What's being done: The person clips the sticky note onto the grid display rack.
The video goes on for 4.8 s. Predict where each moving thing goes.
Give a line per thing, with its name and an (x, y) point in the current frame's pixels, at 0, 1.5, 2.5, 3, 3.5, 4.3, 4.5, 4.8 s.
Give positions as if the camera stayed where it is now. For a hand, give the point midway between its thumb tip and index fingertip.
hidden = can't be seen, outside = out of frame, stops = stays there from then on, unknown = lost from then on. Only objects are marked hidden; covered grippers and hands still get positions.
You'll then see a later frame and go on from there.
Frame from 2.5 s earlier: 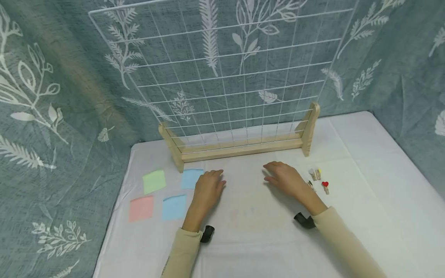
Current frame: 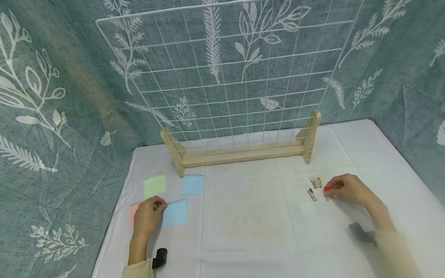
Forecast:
blue sticky note: (175, 213) (202, 199) (230, 200) (242, 201) (247, 200) (240, 188) (238, 184) (231, 177)
wooden clip with red heart: (327, 192) (308, 171) (273, 175) (256, 181) (245, 185) (243, 168) (241, 165) (240, 160)
left hand: (159, 203) (183, 188) (213, 187) (224, 188) (228, 187) (222, 175) (219, 171) (212, 165)
right hand: (313, 190) (297, 168) (261, 172) (246, 177) (235, 181) (232, 165) (230, 162) (229, 157)

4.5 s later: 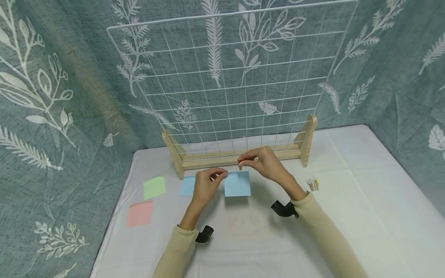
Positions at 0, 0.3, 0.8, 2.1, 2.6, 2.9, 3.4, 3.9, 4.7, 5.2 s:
blue sticky note: (237, 184) (231, 176) (219, 168) (205, 150) (201, 142) (198, 135) (191, 128) (188, 118) (179, 103) (172, 92)
wooden clip with red heart: (240, 164) (239, 159) (236, 154) (237, 133) (236, 128) (234, 125) (229, 121) (227, 112) (219, 100) (202, 82)
left hand: (219, 172) (212, 165) (200, 156) (185, 139) (181, 132) (176, 124) (168, 117) (164, 108) (154, 92) (147, 80)
right hand: (230, 162) (229, 157) (227, 152) (226, 132) (226, 126) (224, 123) (217, 118) (216, 110) (207, 99) (191, 82)

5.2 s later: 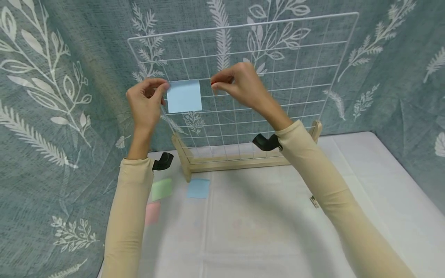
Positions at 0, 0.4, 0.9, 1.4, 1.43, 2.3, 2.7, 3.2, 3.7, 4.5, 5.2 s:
blue sticky note: (184, 96) (179, 84) (172, 67) (171, 59) (171, 59) (170, 56) stops
wooden clip with red heart: (213, 86) (200, 74) (185, 49) (168, 32) (168, 31) (158, 26) (157, 29) stops
left hand: (162, 84) (157, 72) (147, 55) (144, 45) (144, 45) (142, 41) (142, 40) (143, 41) (142, 41) (146, 63) (163, 96)
right hand: (203, 86) (189, 73) (174, 47) (156, 28) (155, 28) (145, 24) (144, 25) (144, 24) (143, 26) (168, 49) (199, 91)

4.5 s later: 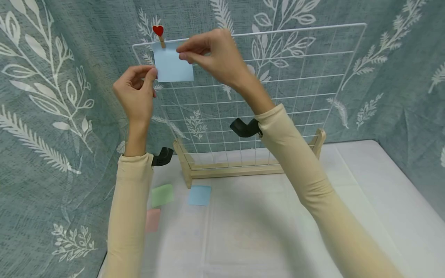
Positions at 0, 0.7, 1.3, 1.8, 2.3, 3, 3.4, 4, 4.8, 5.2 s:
blue sticky note: (200, 195) (200, 195) (200, 195) (200, 195) (200, 195) (200, 195) (201, 198) (204, 197) (214, 187) (218, 178)
wooden clip with dark green heart: hidden hidden hidden (319, 209) (319, 209) (319, 209) (319, 209) (317, 210) (300, 196) (293, 184)
left hand: (150, 70) (166, 102) (179, 129) (186, 151) (188, 171) (188, 187) (186, 189) (187, 187) (195, 177) (198, 169)
right hand: (173, 57) (203, 98) (225, 123) (244, 138) (262, 155) (295, 180) (305, 197) (302, 205) (289, 191) (281, 181)

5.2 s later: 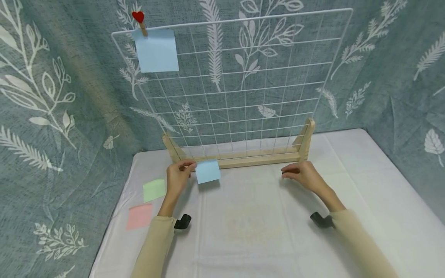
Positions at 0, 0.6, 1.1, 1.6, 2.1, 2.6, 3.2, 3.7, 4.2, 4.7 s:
blue sticky note: (208, 171) (210, 150) (217, 134) (221, 123) (217, 105) (211, 76) (208, 51) (211, 49) stops
wooden clip with dark green heart: (283, 175) (270, 151) (259, 137) (252, 113) (247, 86) (243, 56) (212, 16) (206, 17) (206, 19) (204, 20)
left hand: (189, 163) (190, 142) (196, 125) (199, 111) (193, 92) (185, 61) (178, 37) (181, 36) (179, 35) (179, 31)
right hand: (271, 172) (259, 149) (249, 134) (242, 111) (236, 86) (232, 54) (200, 11) (195, 12) (195, 13) (192, 15)

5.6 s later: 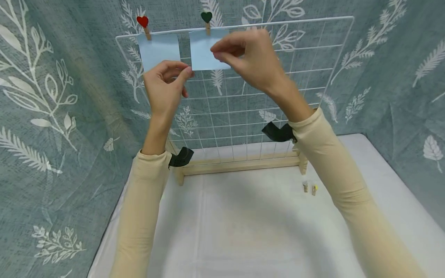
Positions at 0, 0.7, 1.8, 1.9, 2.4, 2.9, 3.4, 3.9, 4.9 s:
pink sticky note: hidden hidden (138, 217) (138, 217) (138, 217) (144, 219) (148, 215) (159, 213) (195, 194)
wooden clip with yellow heart: (314, 189) (314, 189) (314, 189) (314, 189) (314, 189) (316, 186) (315, 187) (318, 176) (301, 173)
left hand: (184, 70) (190, 105) (165, 158) (159, 161) (127, 186) (127, 208) (126, 211) (138, 205) (173, 186)
right hand: (207, 56) (234, 92) (284, 139) (288, 143) (305, 170) (303, 184) (303, 184) (303, 172) (288, 170)

